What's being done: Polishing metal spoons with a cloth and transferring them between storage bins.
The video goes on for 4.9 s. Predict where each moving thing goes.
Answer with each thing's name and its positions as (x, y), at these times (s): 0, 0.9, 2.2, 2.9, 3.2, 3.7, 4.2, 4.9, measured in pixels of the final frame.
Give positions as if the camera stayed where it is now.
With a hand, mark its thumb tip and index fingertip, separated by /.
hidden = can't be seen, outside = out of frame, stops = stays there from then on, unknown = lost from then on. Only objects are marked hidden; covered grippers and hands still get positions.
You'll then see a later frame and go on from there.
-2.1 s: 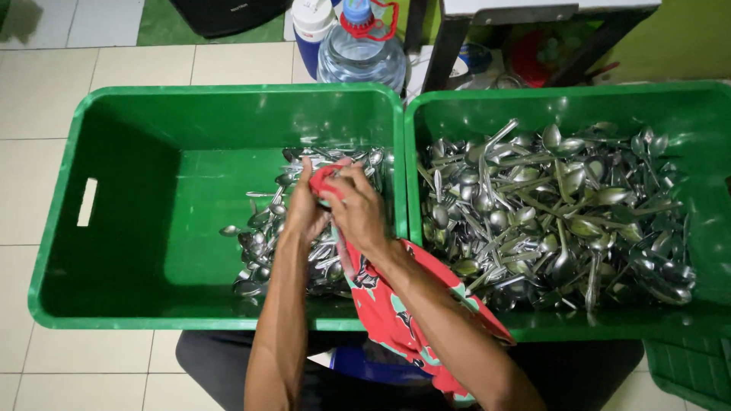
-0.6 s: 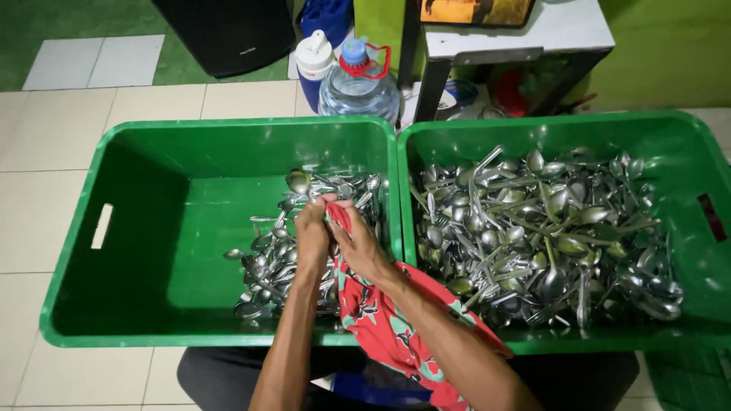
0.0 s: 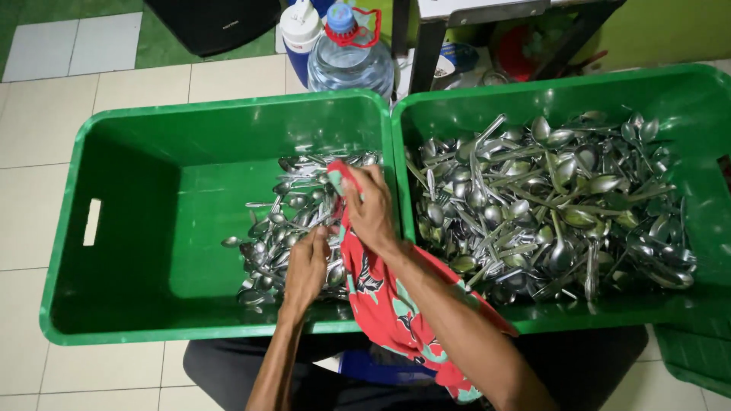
red floral cloth: (388, 306) (385, 305) (393, 318) (393, 326) (391, 321) (394, 308) (388, 313) (381, 294)
metal spoon: hidden hidden hidden hidden hidden hidden (311, 179) (303, 205)
left hand: (321, 230)/(339, 240) (305, 207)/(297, 191) (286, 195)/(290, 182) (328, 188)/(314, 186) (323, 190)/(315, 190) (317, 192)/(315, 184) (292, 166)/(289, 159) (275, 174)/(281, 180)
right hand: (348, 184)/(343, 167) (323, 216)/(330, 221) (315, 280)/(324, 280) (323, 289)/(328, 288) (330, 288)/(330, 287) (328, 292)/(331, 288) (316, 261)/(317, 263) (341, 187)/(327, 173)

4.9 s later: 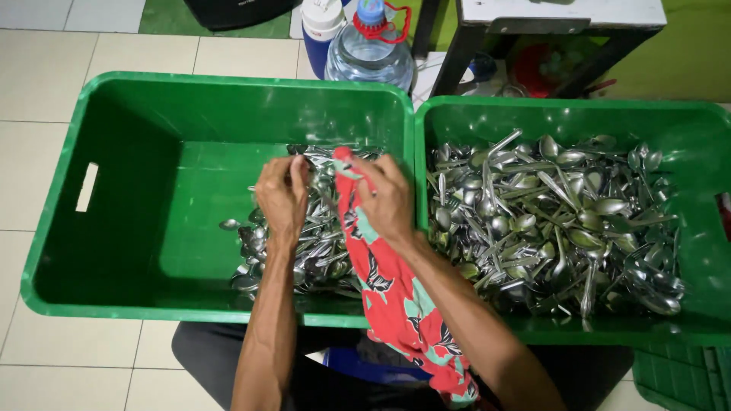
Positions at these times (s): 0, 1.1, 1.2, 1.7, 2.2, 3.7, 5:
red floral cloth: (394, 291) (389, 297) (391, 299) (390, 309) (387, 305) (391, 304) (395, 304)
metal spoon: (322, 194) (331, 210) (337, 207) (307, 186) (319, 163) (337, 196) (340, 201)
left hand: (298, 159)/(302, 166) (311, 161)/(312, 174) (316, 161)/(317, 175) (294, 157)/(297, 170) (314, 171)/(328, 192) (332, 199)/(342, 216) (332, 215)/(334, 217)
right hand: (364, 180)/(353, 164) (348, 200)/(352, 181) (342, 205)/(340, 190) (322, 225)/(321, 211) (341, 208)/(346, 187) (337, 175)/(340, 165) (350, 171)/(347, 166)

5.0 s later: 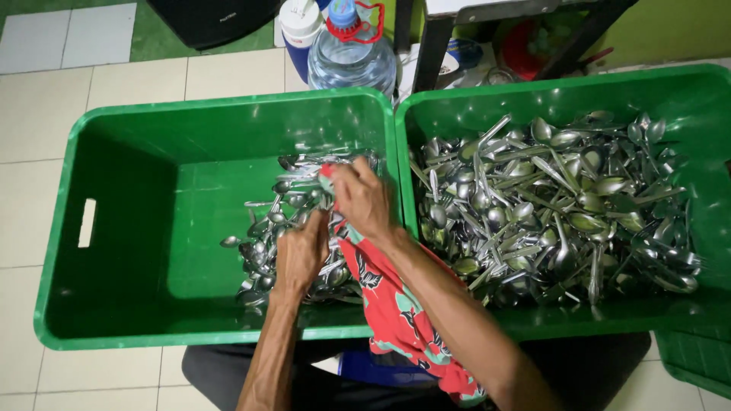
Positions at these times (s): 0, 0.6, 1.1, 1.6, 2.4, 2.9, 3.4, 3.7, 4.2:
red floral cloth: (394, 308) (394, 306) (393, 313) (393, 288) (386, 295) (381, 302) (388, 308) (390, 312) (399, 319)
metal spoon: (329, 210) (322, 191) (331, 204) (308, 197) (342, 184) (319, 206) (294, 222) (310, 208) (293, 222)
left hand: (323, 225)/(325, 226) (319, 210)/(332, 217) (329, 219)/(335, 230) (309, 220)/(326, 233) (330, 220)/(325, 219) (293, 170)/(316, 180) (249, 177)/(273, 177) (314, 175)/(323, 189) (255, 188)/(266, 185)
right hand: (335, 179)/(332, 174) (350, 167)/(354, 165) (345, 182)/(341, 175) (372, 178)/(357, 179) (340, 179)/(352, 176) (312, 224)/(310, 212) (327, 227)/(329, 241) (328, 216)/(317, 188) (321, 267)/(302, 241)

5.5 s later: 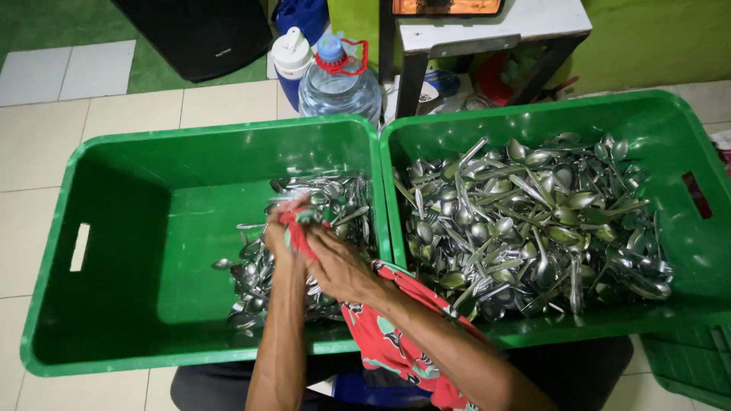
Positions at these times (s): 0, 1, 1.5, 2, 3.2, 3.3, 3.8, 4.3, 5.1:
red floral cloth: (391, 333) (392, 331) (386, 329) (386, 326) (377, 317) (380, 320) (391, 327) (389, 326) (384, 328)
metal spoon: (290, 237) (302, 226) (297, 229) (279, 245) (345, 249) (344, 241) (316, 238) (317, 237) (292, 235)
left hand: (292, 200)/(300, 193) (287, 183)/(314, 172) (273, 194)/(288, 192) (216, 212)/(240, 210) (321, 206)/(338, 191) (318, 224)/(317, 219) (316, 243)/(328, 252) (315, 255)/(320, 252) (254, 203)/(277, 204)
right hand: (308, 259)/(295, 231) (306, 237)/(301, 221) (318, 255)/(316, 234) (329, 239)/(334, 243) (339, 210)/(342, 219) (337, 206)/(343, 219) (317, 230)/(313, 216) (328, 204)/(323, 196) (295, 257)/(310, 267)

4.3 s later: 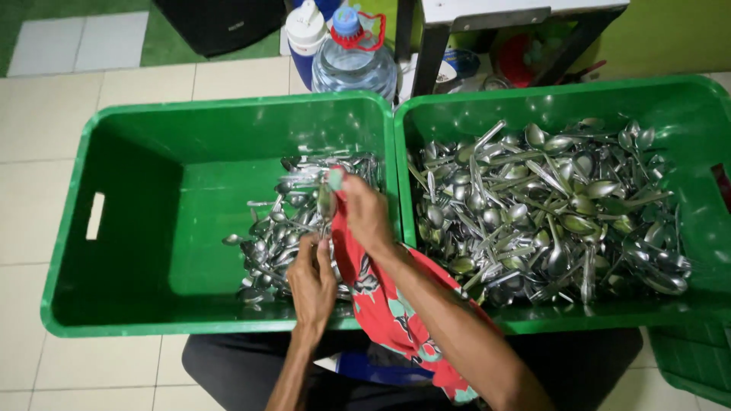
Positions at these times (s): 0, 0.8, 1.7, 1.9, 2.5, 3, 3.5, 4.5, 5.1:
red floral cloth: (394, 314) (390, 315) (393, 313) (393, 289) (440, 242) (428, 244) (402, 283) (406, 288) (408, 297)
metal spoon: (324, 223) (299, 220) hidden hidden hidden hidden hidden hidden hidden
left hand: (321, 240)/(327, 238) (262, 187)/(284, 189) (373, 95)/(355, 47) (307, 180)/(309, 161) (439, 259)/(440, 243) (462, 303)/(468, 286) (323, 241)/(323, 234) (328, 198)/(331, 192) (284, 194)/(284, 194)
right hand: (335, 190)/(331, 182) (302, 242)/(317, 253) (329, 228)/(341, 244) (345, 209)/(346, 215) (389, 140)/(390, 102) (361, 138)/(355, 107) (339, 167)/(349, 161) (346, 175)/(353, 173) (339, 202)/(336, 180)

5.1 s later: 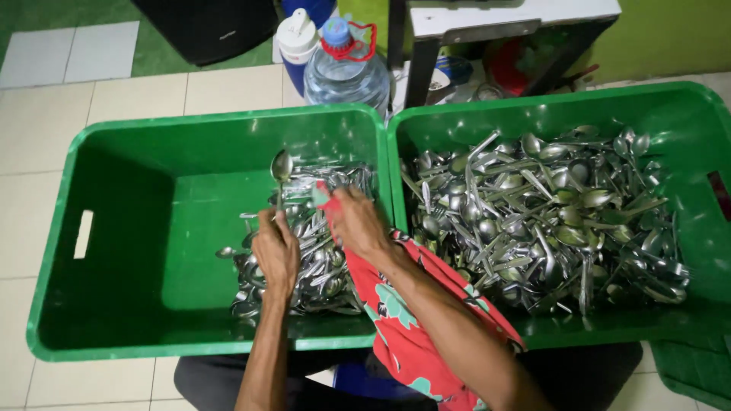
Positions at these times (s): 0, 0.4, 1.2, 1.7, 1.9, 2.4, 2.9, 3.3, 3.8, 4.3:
red floral cloth: (405, 320) (404, 304) (399, 306) (401, 320) (404, 321) (400, 317) stops
metal spoon: (280, 192) (302, 195) (316, 206) (310, 201) (311, 203) (315, 207) (312, 200) (317, 205) (310, 203) (303, 202)
left hand: (278, 216)/(279, 215) (299, 218)/(302, 219) (312, 220)/(320, 233) (305, 218)/(314, 231) (307, 221)/(316, 234) (308, 221)/(317, 235) (303, 221)/(315, 232) (310, 220)/(319, 231) (301, 222)/(314, 230) (297, 219)/(308, 229)
right hand: (335, 223)/(332, 201) (348, 173)/(341, 155) (338, 179)/(334, 162) (325, 194)/(318, 179) (321, 201)/(317, 192) (331, 180)/(333, 172) (322, 191)/(320, 185) (340, 180)/(339, 169) (339, 175)/(332, 154) (321, 195)/(306, 180)

